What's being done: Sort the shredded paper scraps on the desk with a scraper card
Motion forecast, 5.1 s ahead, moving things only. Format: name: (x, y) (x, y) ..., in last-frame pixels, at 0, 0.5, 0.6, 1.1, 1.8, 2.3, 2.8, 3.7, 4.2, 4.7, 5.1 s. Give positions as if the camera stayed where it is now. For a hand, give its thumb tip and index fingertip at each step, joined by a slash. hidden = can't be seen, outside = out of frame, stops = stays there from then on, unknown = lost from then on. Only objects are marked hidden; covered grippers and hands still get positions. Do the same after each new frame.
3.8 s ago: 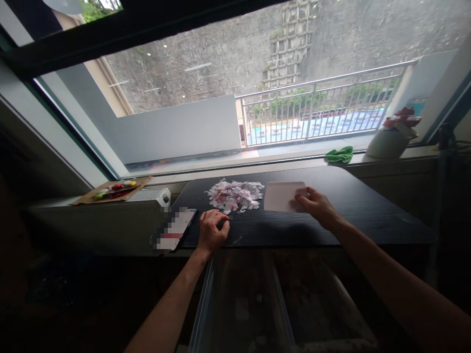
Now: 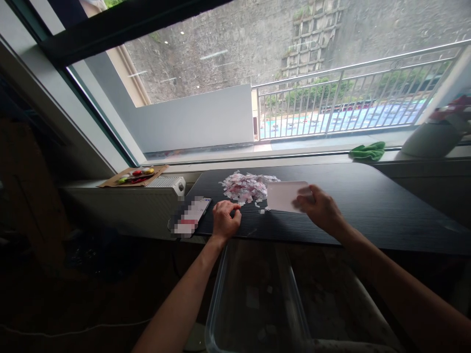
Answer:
white plastic scraper card: (287, 196) (294, 192) (289, 196) (296, 194) (298, 200) (313, 196) (322, 197) (323, 211) (318, 215) (338, 214) (337, 221)
small white paper scrap: hidden (281, 209) (281, 209) (281, 209) (281, 216) (295, 216) (295, 216) (302, 231) (305, 230) (310, 230) (308, 237)
left hand: (236, 211)/(241, 209) (237, 211)/(240, 210) (237, 211)/(241, 210) (237, 211)/(241, 210) (237, 211)/(241, 210) (246, 217)/(249, 217) (250, 223)/(252, 221) stops
right hand: (297, 199)/(298, 196) (305, 196)/(305, 193) (303, 196)/(302, 193) (305, 195)/(306, 193) (310, 198)/(310, 196) (324, 196)/(324, 196) (333, 198)/(334, 195) (335, 210)/(333, 205) (328, 215)/(330, 212) (350, 213)/(350, 209) (351, 218)/(347, 212)

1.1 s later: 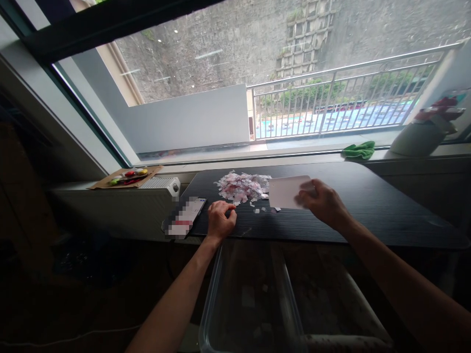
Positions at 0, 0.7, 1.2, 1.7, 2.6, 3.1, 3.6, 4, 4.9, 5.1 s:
white plastic scraper card: (289, 193) (291, 199) (305, 195) (314, 195) (315, 209) (310, 214) (330, 212) (328, 219) (330, 214) (326, 218)
small white paper scrap: (277, 209) (274, 215) (288, 215) (288, 215) (295, 230) (299, 229) (303, 228) (301, 235) (305, 236) hidden
left hand: (232, 211)/(235, 210) (232, 211)/(235, 210) (240, 217)/(243, 217) (244, 223)/(246, 221) stops
right hand: (297, 194)/(298, 192) (303, 197)/(303, 195) (316, 195)/(316, 194) (325, 197)/(325, 193) (326, 208)/(325, 203) (319, 213)/(322, 210) (340, 210)/(341, 206) (341, 215)/(338, 210) (339, 213)/(338, 207) (337, 217)/(334, 211)

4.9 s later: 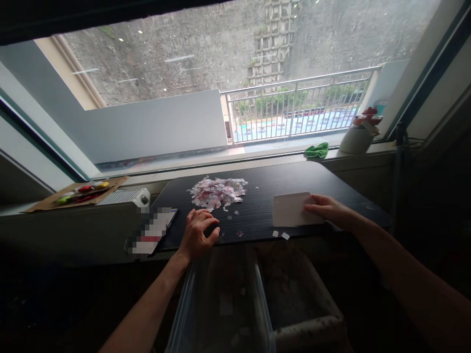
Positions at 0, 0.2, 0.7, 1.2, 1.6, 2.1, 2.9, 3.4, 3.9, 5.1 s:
white plastic scraper card: (294, 210) (291, 214) (306, 217) (278, 217) (257, 217) (252, 220) (263, 207) (255, 205) (246, 203) (243, 218)
left hand: (217, 227)/(219, 225) (217, 228)/(218, 225) (217, 228)/(218, 225) (216, 227)/(218, 224) (216, 227)/(219, 224) (216, 227)/(218, 224) (233, 246)/(239, 242) (223, 233)/(229, 232) (213, 224)/(217, 222) (213, 225)/(217, 223)
right hand: (301, 208)/(300, 203) (299, 212)/(297, 207) (314, 215)/(313, 209) unknown

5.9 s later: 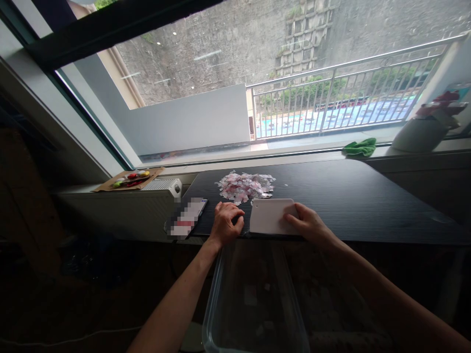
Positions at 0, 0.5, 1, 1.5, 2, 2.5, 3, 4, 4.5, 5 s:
white plastic scraper card: (273, 216) (269, 219) (275, 211) (276, 195) (268, 191) (267, 191) (280, 191) (294, 197) (293, 195) (291, 201)
small white paper scrap: hidden hidden hidden hidden hidden hidden hidden (277, 217) (292, 223) (292, 223)
right hand: (283, 216)/(284, 214) (280, 219)/(280, 216) (288, 210)/(286, 206) (284, 194)/(286, 193) (278, 193)/(279, 191) (278, 192)/(276, 189) (289, 193)/(288, 191) (305, 197)/(304, 195) (305, 197)/(305, 195) (308, 200)/(307, 200)

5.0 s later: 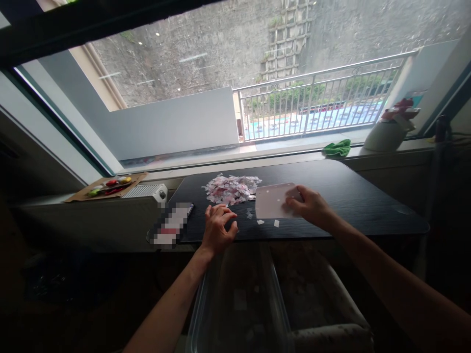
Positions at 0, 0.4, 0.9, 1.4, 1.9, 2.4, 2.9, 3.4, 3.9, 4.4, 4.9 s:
white plastic scraper card: (276, 201) (296, 199) (299, 213) (297, 204) (288, 213) (282, 201) (258, 213) (268, 215) (268, 209) (263, 214) (266, 219)
small white paper scrap: (277, 224) (277, 224) (281, 235) hidden hidden hidden hidden hidden hidden hidden hidden
small white paper scrap: (260, 222) (260, 222) (260, 222) (260, 222) (274, 234) hidden hidden hidden hidden hidden hidden
right hand: (291, 200)/(291, 200) (309, 198)/(307, 195) (307, 212)/(306, 209) (305, 205)/(304, 200) (296, 212)/(295, 207) (291, 200)/(294, 197) (269, 211)/(270, 208) (275, 215)/(276, 212) (275, 211)/(277, 207) (270, 214)/(271, 211) (275, 217)/(276, 213)

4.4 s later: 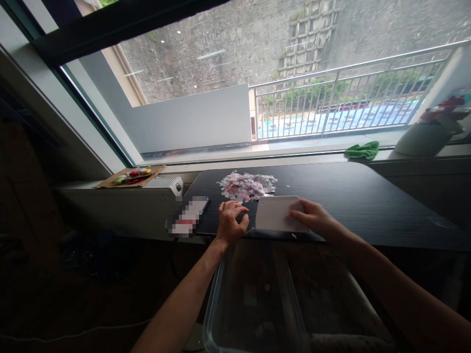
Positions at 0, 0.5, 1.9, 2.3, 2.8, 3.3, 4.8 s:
white plastic scraper card: (278, 214) (282, 219) (327, 221) (298, 192) (284, 192) (296, 198) (289, 199)
right hand: (286, 214)/(286, 212) (292, 217)/(293, 214) (340, 221)/(335, 214) (308, 195)/(308, 192) (294, 193)/(295, 191) (309, 198)/(308, 196) (299, 199)/(300, 197)

